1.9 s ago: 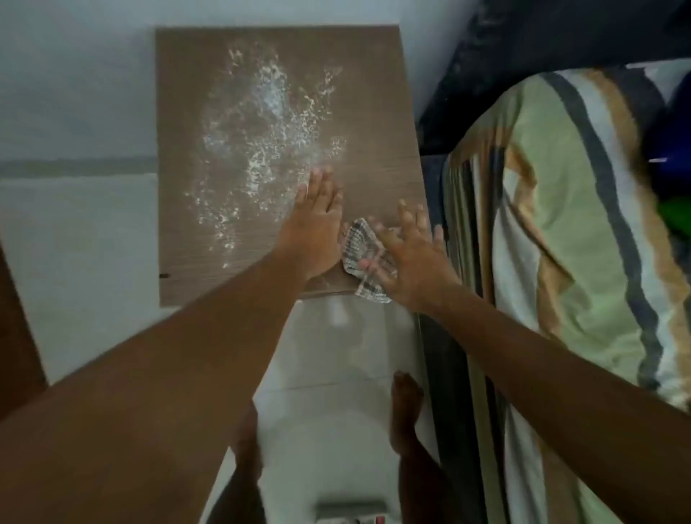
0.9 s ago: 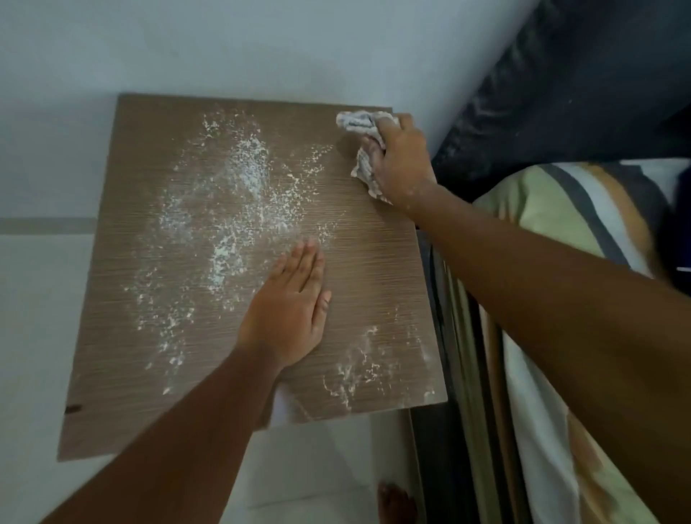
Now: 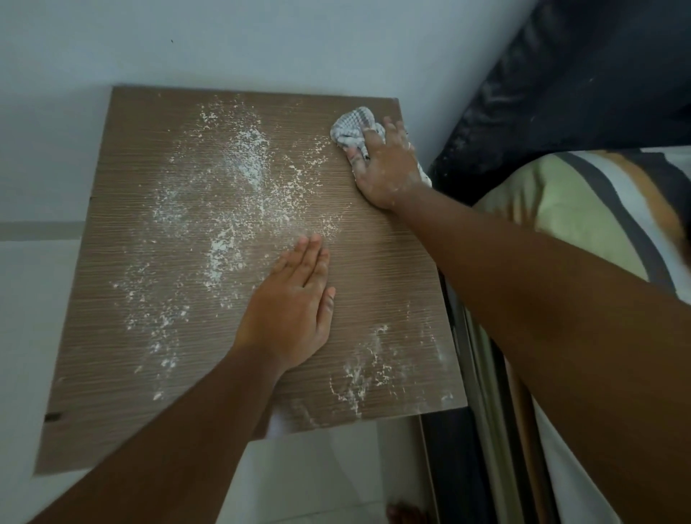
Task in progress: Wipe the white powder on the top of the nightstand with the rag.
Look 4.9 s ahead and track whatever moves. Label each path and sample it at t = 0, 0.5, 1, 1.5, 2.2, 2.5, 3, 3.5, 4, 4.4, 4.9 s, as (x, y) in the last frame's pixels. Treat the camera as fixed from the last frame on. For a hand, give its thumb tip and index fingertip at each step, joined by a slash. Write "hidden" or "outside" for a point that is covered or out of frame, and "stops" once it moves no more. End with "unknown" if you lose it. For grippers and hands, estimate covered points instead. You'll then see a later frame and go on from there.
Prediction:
checkered rag: (360, 133) (371, 246) (385, 359) (380, 439) (364, 144) (336, 114) (297, 155) (309, 269) (325, 403) (313, 479) (298, 149)
left hand: (327, 286)/(319, 250) (328, 286)/(322, 246) (327, 290)/(323, 249) (327, 291)/(324, 251) (262, 237)/(255, 204) (261, 237)/(254, 207) (262, 239)/(255, 206) (260, 241)/(255, 205) (261, 244)/(255, 208) (260, 241)/(255, 206) (182, 199)/(175, 166)
right hand: (353, 146)/(367, 127) (369, 270)/(374, 230) (388, 394)/(386, 344) (400, 470)/(383, 422) (360, 121)/(366, 115) (327, 105)/(343, 95) (302, 166)/(293, 149) (311, 277)/(297, 255) (332, 429)/(315, 389) (327, 483)/(300, 449) (298, 121)/(303, 94)

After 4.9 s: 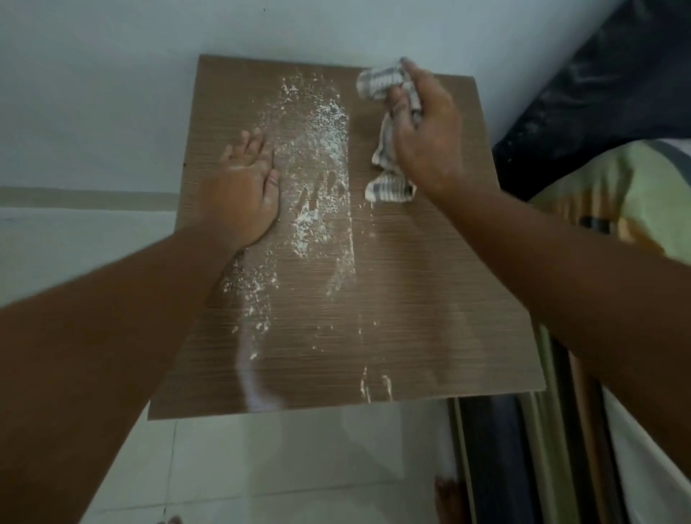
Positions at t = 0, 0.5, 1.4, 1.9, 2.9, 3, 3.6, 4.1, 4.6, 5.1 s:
checkered rag: (389, 124) (356, 76) (312, 219) (326, 352) (289, 160) (311, 112) (262, 79) (258, 173) (264, 292) (273, 395)
left hand: (272, 169)/(264, 137) (271, 171)/(262, 138) (272, 169)/(265, 136) (270, 175)/(265, 138) (226, 160)/(220, 131) (225, 160)/(219, 129) (223, 158)/(217, 129) (220, 160)/(216, 129) stops
right hand: (397, 94)/(401, 67) (349, 77)/(366, 62) (327, 236)/(312, 213) (343, 388)/(328, 342) (297, 168)/(294, 127) (311, 112)/(315, 77) (267, 94)/(266, 77) (268, 194)/(256, 172) (280, 321)/(266, 288) (301, 422)/(274, 394)

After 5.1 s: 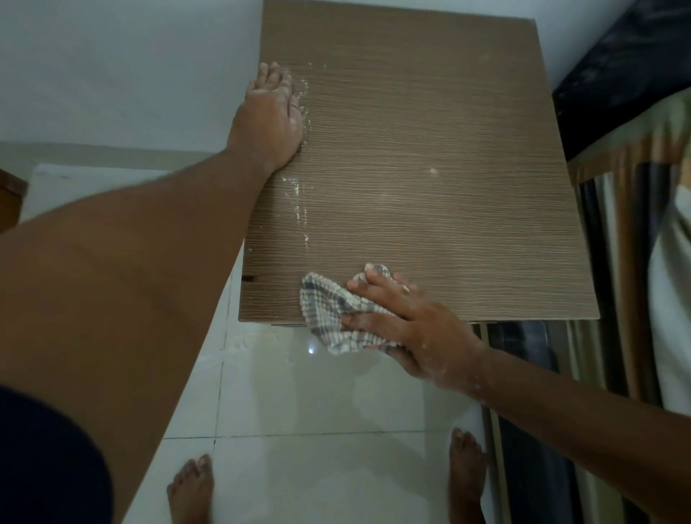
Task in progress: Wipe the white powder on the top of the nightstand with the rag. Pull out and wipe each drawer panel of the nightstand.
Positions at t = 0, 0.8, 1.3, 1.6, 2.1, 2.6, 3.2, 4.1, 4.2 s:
checkered rag: (343, 311) (351, 29) (283, 7) (271, 29) (269, 100) (267, 180) (269, 306) (341, 360) (328, 359)
top wooden drawer: hidden hidden hidden hidden hidden (353, 327) (353, 327) (396, 332) (397, 335)
left hand: (291, 97)/(282, 69) (254, 79)/(266, 77) (251, 83)/(259, 83) (250, 86)/(260, 92) (244, 124)/(255, 132) (240, 202)/(257, 202) (234, 291)/(259, 303) (254, 336)/(252, 317) (255, 345)/(252, 325)
right hand: (369, 336)/(346, 309) (353, 25)/outside (283, 14)/(286, 4) (280, 45)/(272, 32) (285, 114)/(272, 100) (286, 198)/(275, 182) (291, 334)/(278, 311) (357, 367)/(364, 357) (346, 363)/(347, 353)

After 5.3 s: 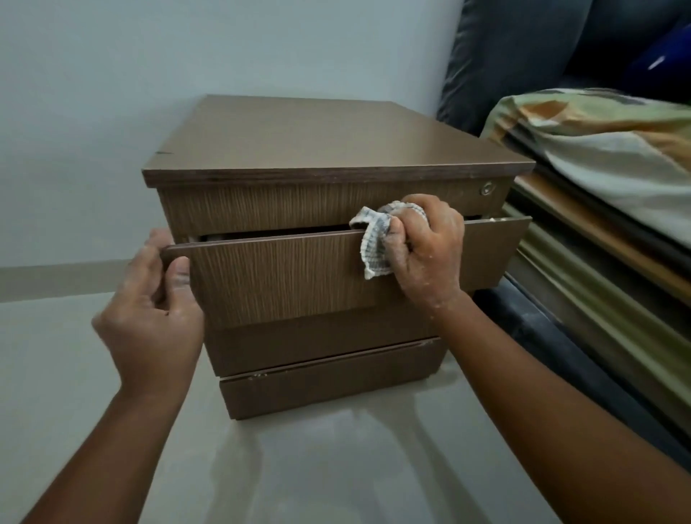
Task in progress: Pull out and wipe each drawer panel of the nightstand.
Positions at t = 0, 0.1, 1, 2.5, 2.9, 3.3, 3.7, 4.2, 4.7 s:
checkered rag: (381, 232) (402, 232) (538, 234) hidden (505, 248) (458, 252) (342, 294) (217, 336) (308, 325)
top wooden drawer: (345, 276) (348, 273) (352, 263) (344, 261) stops
middle wooden drawer: (324, 340) (324, 340) (324, 340) (324, 340) (324, 340) (323, 344) (328, 346) (341, 356) (356, 353)
right hand: (399, 215)/(396, 219) (422, 213)/(419, 219) (569, 232)/(542, 229) unknown

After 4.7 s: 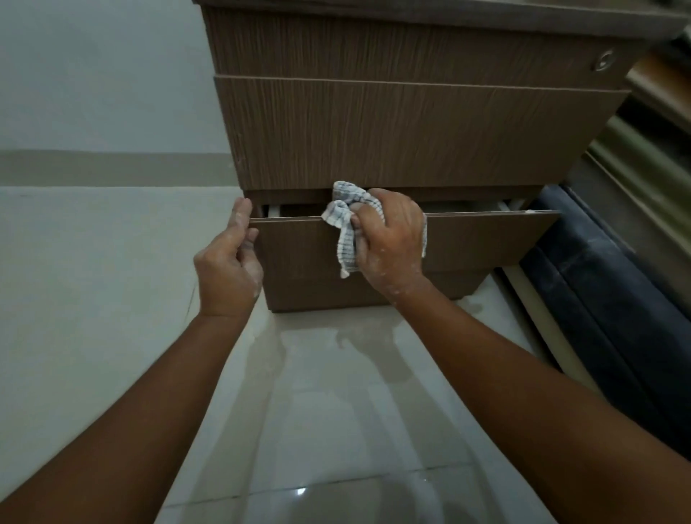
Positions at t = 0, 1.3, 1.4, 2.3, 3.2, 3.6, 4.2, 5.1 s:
checkered rag: (354, 219) (575, 201) (543, 189) (296, 240) (461, 236) (531, 234) (384, 262) (288, 290)
middle wooden drawer: (410, 244) (389, 239) (382, 236) (386, 231) stops
bottom wooden drawer: (362, 293) (362, 293) (362, 293) (362, 293) (362, 293) (362, 293) (373, 287) (381, 300)
left hand: (240, 236)/(236, 207) (253, 232)/(231, 197) (253, 228)/(231, 193) (252, 241)/(240, 191) unknown
right hand: (357, 217)/(364, 211) (606, 196)/(584, 186) (577, 186)/(557, 179) (297, 242)/(284, 220) unknown

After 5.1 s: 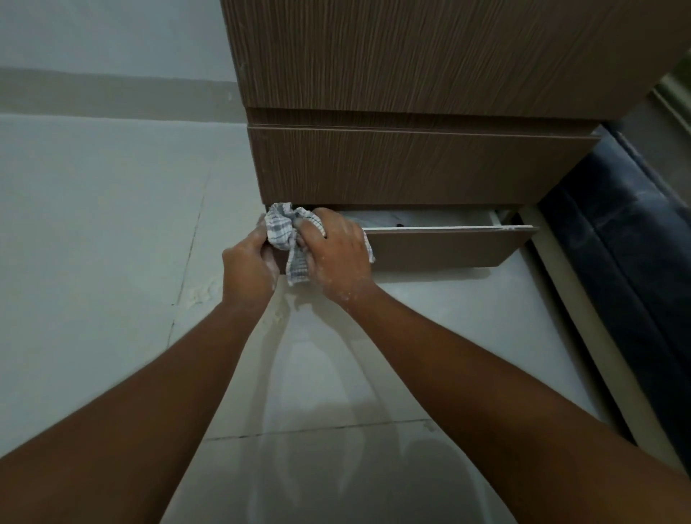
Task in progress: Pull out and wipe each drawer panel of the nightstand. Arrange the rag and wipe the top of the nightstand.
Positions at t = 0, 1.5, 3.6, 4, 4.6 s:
checkered rag: (297, 236) (466, 228) (515, 242) (438, 274) (381, 222)
bottom wooden drawer: (399, 248) (381, 233) stops
left hand: (263, 245)/(273, 224) (264, 223)/(256, 205) (291, 233)/(257, 212) (300, 258)/(263, 245) (381, 237)/(344, 186)
right hand: (307, 249)/(303, 223) (484, 226)/(486, 209) (504, 249)/(542, 219) (436, 274)/(441, 256) (395, 217)/(397, 208)

